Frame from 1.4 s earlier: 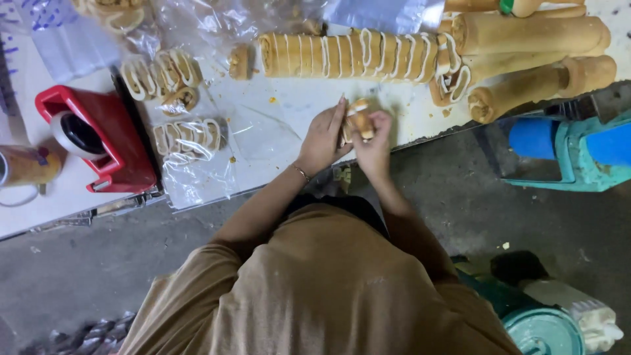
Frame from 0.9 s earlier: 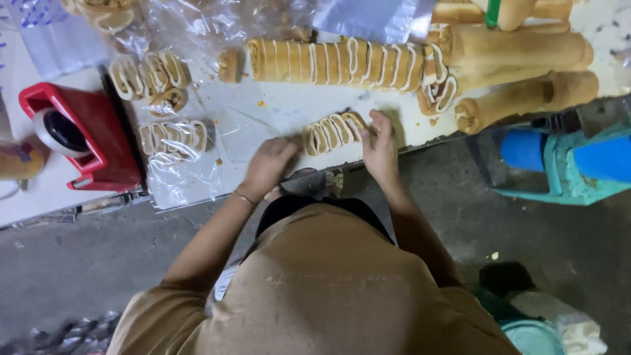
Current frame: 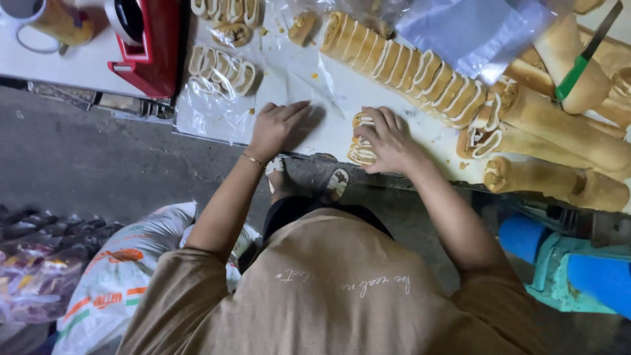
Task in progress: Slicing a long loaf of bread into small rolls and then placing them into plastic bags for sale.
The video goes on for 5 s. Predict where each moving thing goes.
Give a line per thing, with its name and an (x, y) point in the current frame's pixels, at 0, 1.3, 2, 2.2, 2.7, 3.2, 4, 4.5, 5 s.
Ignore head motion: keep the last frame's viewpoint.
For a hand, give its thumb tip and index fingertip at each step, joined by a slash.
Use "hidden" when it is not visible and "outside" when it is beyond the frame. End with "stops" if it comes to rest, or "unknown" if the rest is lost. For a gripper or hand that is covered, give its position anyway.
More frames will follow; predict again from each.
bunch of bread roll slices: (365, 139) (307, 87) (347, 135) (340, 127) (287, 102) outside stops
clear plastic bag: (294, 99) (298, 110) (348, 134) (338, 127) (277, 100) (214, 17) (213, 5) stops
clear plastic bag: hidden hidden hidden hidden hidden hidden (502, 15) (438, 59) (328, 135)
left hand: (298, 119)/(310, 111) (299, 155)/(291, 152) (321, 120)/(344, 115) (320, 121)/(336, 111) (274, 98)/(278, 91) (212, 35)/(216, 41) (255, 103)/(257, 74) (367, 98)/(376, 60) (320, 104)/(326, 104)
right hand: (364, 170)/(358, 135) (292, 114)/(298, 95) (411, 66)/(437, 54) (398, 71)/(409, 50) (298, 105)/(301, 100) (325, 118)/(319, 114) (545, 5)/(543, 5) (458, 29)/(448, 55) (319, 122)/(362, 90)

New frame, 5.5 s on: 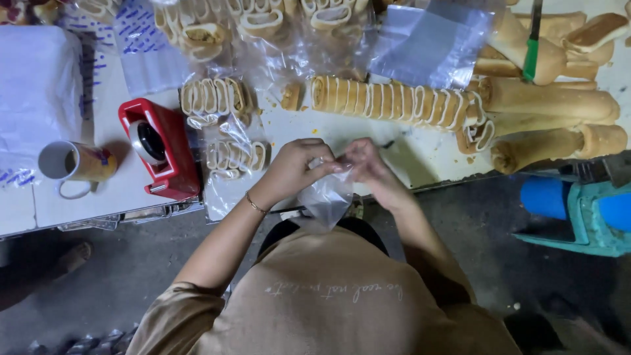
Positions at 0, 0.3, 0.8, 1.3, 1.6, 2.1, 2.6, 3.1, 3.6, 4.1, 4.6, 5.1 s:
bunch of bread roll slices: hidden hidden hidden (463, 104) (439, 108) (380, 151) (388, 161) (385, 169) (354, 163) (357, 166) (370, 165) (361, 196)
clear plastic bag: (327, 197) (346, 205) (374, 163) (292, 108) (295, 124) (295, 124) (295, 124) (295, 124) (295, 124) (295, 124) (295, 124) (319, 145)
single bread slice: hidden hidden hidden hidden hidden hidden hidden hidden (378, 98) (359, 133) stops
left hand: (343, 162)/(331, 164) (349, 157)/(345, 168) (372, 173)/(353, 182) (312, 148)/(305, 154) (357, 157)/(351, 164) (367, 147)/(367, 143) (398, 199)/(395, 146) (399, 184)/(387, 144) (366, 187)/(366, 160) (337, 176)/(334, 174) (299, 159)/(298, 151) (308, 155)/(316, 139)
right hand: (362, 161)/(349, 151) (369, 189)/(373, 196) (399, 150)/(420, 152) (418, 118)/(457, 75) (411, 108)/(427, 93) (394, 151)/(396, 131) (379, 164)/(390, 138) (387, 163)/(390, 153) (380, 114)/(380, 98) (352, 177)/(369, 144) (368, 190)/(362, 155) (375, 212)/(354, 190)

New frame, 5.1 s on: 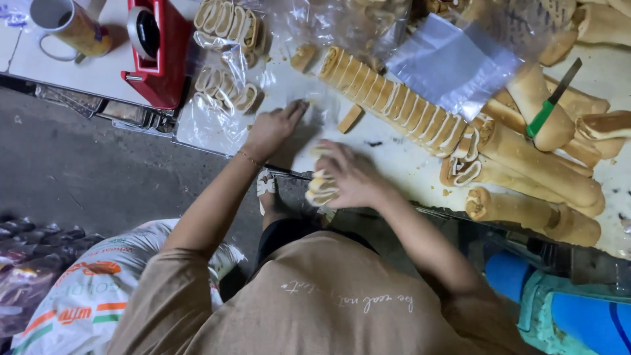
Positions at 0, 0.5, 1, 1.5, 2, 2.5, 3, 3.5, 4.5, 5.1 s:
bunch of bread roll slices: (323, 177) (307, 124) (296, 104) (293, 137) (281, 155) (214, 75) stops
clear plastic bag: (308, 116) (303, 119) (289, 123) (293, 134) (280, 155) (218, 92) (211, 96) stops
clear plastic bag: hidden hidden hidden hidden hidden hidden hidden (485, 59) (297, 156) (294, 54)
left hand: (291, 120)/(305, 107) (288, 136)/(285, 124) (267, 145)/(258, 147) (279, 114)/(294, 103) (275, 147)/(271, 121) (220, 109)/(220, 110) (215, 134)/(215, 117) (203, 140)/(212, 141) (323, 128)/(321, 128) (297, 107)/(281, 108)
right hand: (329, 199)/(317, 167) (298, 156)/(298, 124) (289, 119)/(291, 109) (341, 125)/(340, 115) (290, 154)/(296, 131) (331, 127)/(328, 120) (441, 78)/(452, 68) (512, 53)/(508, 36) (332, 145)/(330, 149) (417, 126)/(392, 103)

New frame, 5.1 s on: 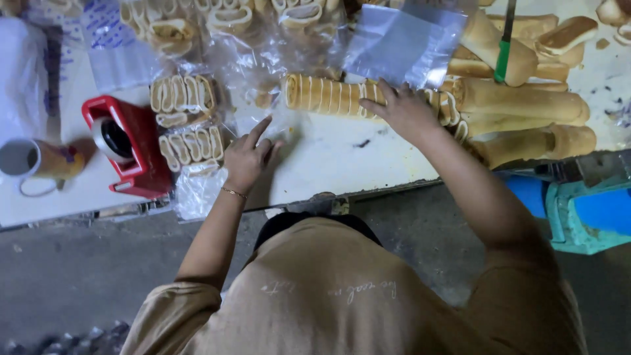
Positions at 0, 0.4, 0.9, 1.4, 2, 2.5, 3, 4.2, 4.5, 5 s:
bunch of bread roll slices: (399, 103) (397, 100) (376, 127) (352, 151) (356, 153) (363, 155) (349, 158) (351, 153) (354, 154) (359, 153)
clear plastic bag: (261, 104) (273, 144) stops
left hand: (281, 143)/(267, 150) (353, 148)/(360, 141) (352, 143)/(360, 140) (358, 180)/(345, 135) (357, 170)/(350, 129) (374, 174)/(347, 133) (330, 183)/(325, 180) (330, 172)/(334, 160) (333, 172)/(344, 158) (334, 175)/(337, 165)
right hand: (396, 114)/(365, 102) (404, 118)/(367, 99) (369, 161)/(386, 116) (344, 160)/(361, 145) (352, 157)/(362, 148) (372, 154)/(370, 143) (335, 188)/(339, 146) (373, 141)/(379, 135) (363, 156)/(360, 152) (363, 176)/(365, 170)

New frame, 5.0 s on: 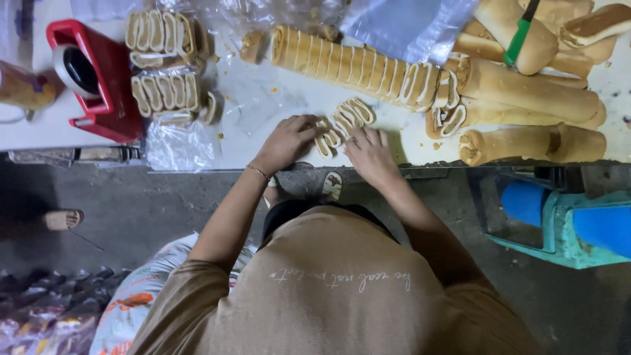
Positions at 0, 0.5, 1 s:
left hand: (315, 145)/(319, 134) (318, 138)/(317, 125) (245, 125)/(249, 118)
right hand: (347, 150)/(350, 144) (327, 129)/(343, 97) (325, 148)/(324, 121)

